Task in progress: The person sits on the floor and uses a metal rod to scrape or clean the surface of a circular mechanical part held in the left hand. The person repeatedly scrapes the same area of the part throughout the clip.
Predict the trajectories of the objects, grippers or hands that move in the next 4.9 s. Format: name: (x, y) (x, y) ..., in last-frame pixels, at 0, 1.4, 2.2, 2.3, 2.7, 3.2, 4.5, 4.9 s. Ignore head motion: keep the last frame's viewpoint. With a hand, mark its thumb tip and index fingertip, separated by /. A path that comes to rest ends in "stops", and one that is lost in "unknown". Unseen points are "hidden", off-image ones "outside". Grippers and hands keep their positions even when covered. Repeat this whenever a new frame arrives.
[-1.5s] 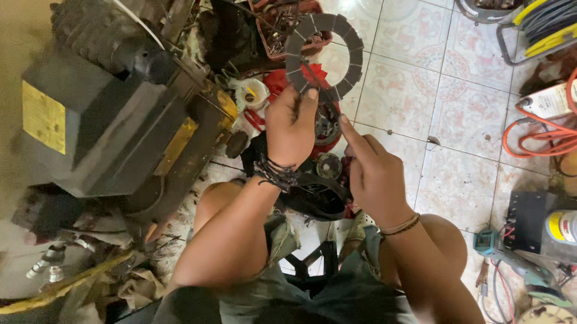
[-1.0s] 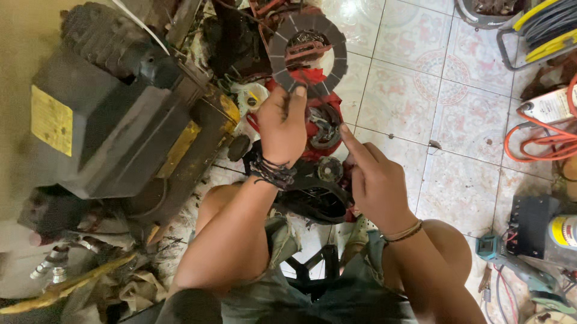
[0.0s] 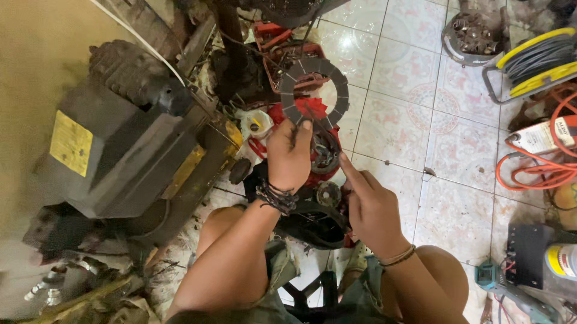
dark grooved clutch plate ring: (314, 94) (323, 85) (319, 89) (319, 88) (317, 88) (329, 106) (329, 108) (315, 99)
thin metal hacksaw blade: (325, 130) (353, 122) (334, 125) (332, 126) (329, 127) (328, 126) (328, 125) (324, 131)
left hand: (297, 124)/(305, 141) (303, 123)/(317, 123) (304, 122)/(319, 129) (303, 121)/(318, 128) (303, 119)/(316, 133) (311, 132)/(316, 150) (311, 131)/(315, 150) (300, 124)/(306, 141)
right hand: (358, 188)/(341, 155) (370, 180)/(368, 151) (361, 181)/(351, 150) (358, 182)/(348, 150) (357, 184)/(346, 152) (353, 184)/(342, 152) (354, 183)/(340, 148) (354, 189)/(338, 154)

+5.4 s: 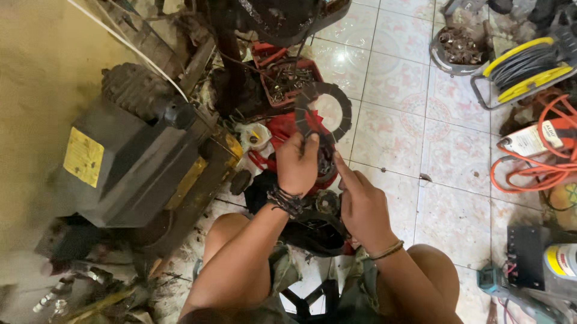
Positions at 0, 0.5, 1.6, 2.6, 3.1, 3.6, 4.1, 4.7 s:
dark grooved clutch plate ring: (323, 115) (304, 90) (311, 101) (315, 107) (299, 98) (297, 98) (291, 97) (277, 87)
thin metal hacksaw blade: (324, 133) (374, 118) (323, 132) (322, 133) (318, 137) (318, 140) (316, 141) (332, 133)
left hand: (311, 140)/(312, 152) (295, 120)/(303, 130) (298, 128)/(310, 135) (303, 132)/(312, 150) (287, 128)/(296, 142) (285, 124)/(298, 136) (280, 125)/(291, 140) (272, 119)/(283, 128)
right hand: (350, 186)/(337, 154) (377, 174)/(381, 144) (353, 184)/(339, 154) (353, 187)/(336, 155) (350, 190)/(332, 160) (351, 192)/(332, 161) (349, 193)/(330, 162) (362, 185)/(348, 155)

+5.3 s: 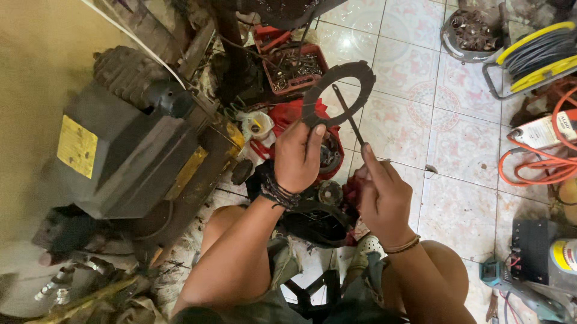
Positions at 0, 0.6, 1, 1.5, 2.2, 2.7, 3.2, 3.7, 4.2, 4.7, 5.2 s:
dark grooved clutch plate ring: (339, 95) (315, 87) (311, 87) (319, 94) (302, 87) (317, 98) (303, 90) (270, 73) (335, 92) (315, 83) (304, 80)
thin metal hacksaw blade: (349, 117) (329, 124) (326, 123) (326, 126) (320, 128) (323, 124) (322, 128) (323, 130) (340, 119) (334, 122) (327, 127)
left hand: (315, 126)/(326, 126) (304, 119)/(317, 123) (300, 116)/(313, 119) (305, 122)/(317, 139) (294, 115)/(302, 132) (307, 125)/(312, 138) (293, 120)/(300, 135) (262, 104)/(275, 116) (309, 120)/(323, 117) (303, 120)/(317, 124) (293, 113)/(306, 119)
right hand: (375, 178)/(367, 145) (363, 175)/(348, 146) (361, 179)/(344, 149) (356, 182)/(341, 150) (353, 183)/(337, 151) (356, 179)/(339, 148) (355, 182)/(337, 152) (367, 185)/(345, 155) (370, 173)/(357, 146) (367, 177)/(353, 147) (362, 182)/(344, 151)

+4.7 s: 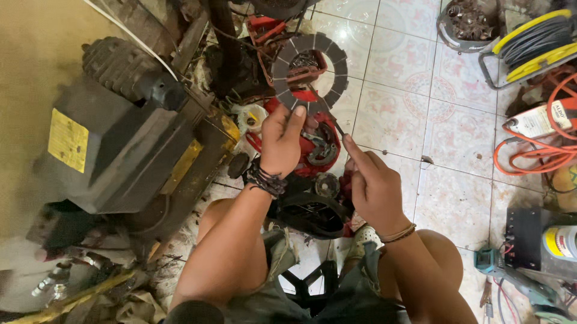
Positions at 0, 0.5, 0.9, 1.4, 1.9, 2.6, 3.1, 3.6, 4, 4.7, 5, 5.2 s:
dark grooved clutch plate ring: (309, 73) (298, 71) (292, 71) (287, 72) (286, 75) (290, 69) (286, 70) (298, 74) (289, 76) (298, 80) (296, 79) (287, 75)
thin metal hacksaw blade: (329, 112) (322, 118) (319, 120) stops
left hand: (297, 111)/(312, 116) (287, 105)/(301, 111) (281, 105)/(295, 109) (277, 104)/(293, 111) (275, 105)/(291, 110) (278, 103)/(292, 106) (276, 102)/(289, 102) (289, 100)/(302, 115) (285, 101)/(280, 125) (288, 105)/(301, 119) (284, 107)/(294, 121) (278, 105)/(289, 117)
right hand: (363, 168)/(348, 137) (357, 173)/(339, 142) (359, 177)/(337, 145) (358, 176)/(333, 145) (360, 176)/(335, 145) (361, 174)/(339, 144) (362, 175)/(338, 146) (355, 174)/(335, 139) stops

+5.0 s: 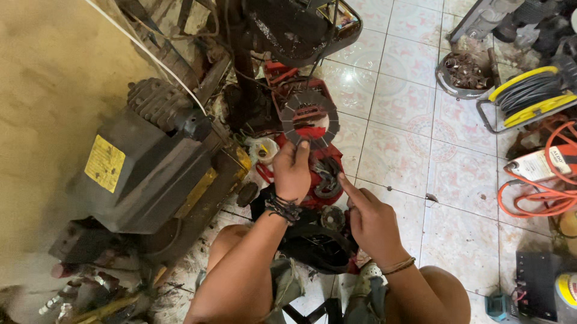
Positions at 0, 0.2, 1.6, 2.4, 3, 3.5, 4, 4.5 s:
dark grooved clutch plate ring: (309, 120) (301, 116) (331, 120) (326, 123) (321, 124) (330, 132) (311, 119) (289, 106)
thin metal hacksaw blade: (325, 156) (326, 156) (340, 148) (334, 150) (332, 154) (333, 152) (331, 156) (331, 161)
left hand: (297, 144)/(306, 156) (292, 142)/(302, 152) (312, 149)/(319, 156) (316, 143)/(326, 155) (310, 148)/(318, 163) (316, 154)/(324, 170) (301, 146)/(308, 159) (282, 134)/(292, 143)
right hand: (360, 207)/(340, 175) (361, 208)/(341, 176) (371, 198)/(357, 171) (364, 203)/(349, 172) (361, 206)/(346, 175) (359, 201)/(345, 171) (362, 206)/(343, 177) (370, 208)/(350, 181)

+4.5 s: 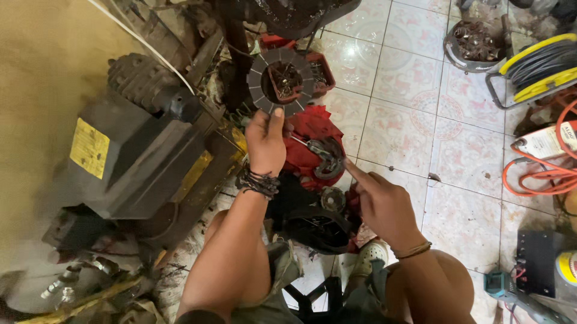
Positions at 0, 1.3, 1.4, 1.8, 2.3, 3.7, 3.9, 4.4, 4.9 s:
dark grooved clutch plate ring: (280, 82) (317, 96) (319, 96) (319, 97) (330, 105) (329, 96) (326, 98) (313, 92) (313, 98)
thin metal hacksaw blade: (326, 141) (324, 133) (332, 127) (330, 130) (330, 127) (347, 122) (338, 126) (329, 131) (325, 133)
left hand: (275, 112)/(286, 122) (306, 126)/(318, 134) (310, 127)/(320, 132) (308, 127)/(319, 134) (315, 133)/(322, 147) (307, 124)/(319, 135) (311, 127)/(323, 139) (303, 119)/(315, 133) (304, 125)/(314, 138)
right hand: (367, 190)/(346, 162) (356, 183)/(342, 155) (361, 179)/(349, 149) (362, 181)/(347, 152) (361, 180)/(344, 151) (370, 175)/(364, 149) (365, 177)/(354, 151) (362, 183)/(345, 154) (357, 185)/(339, 157)

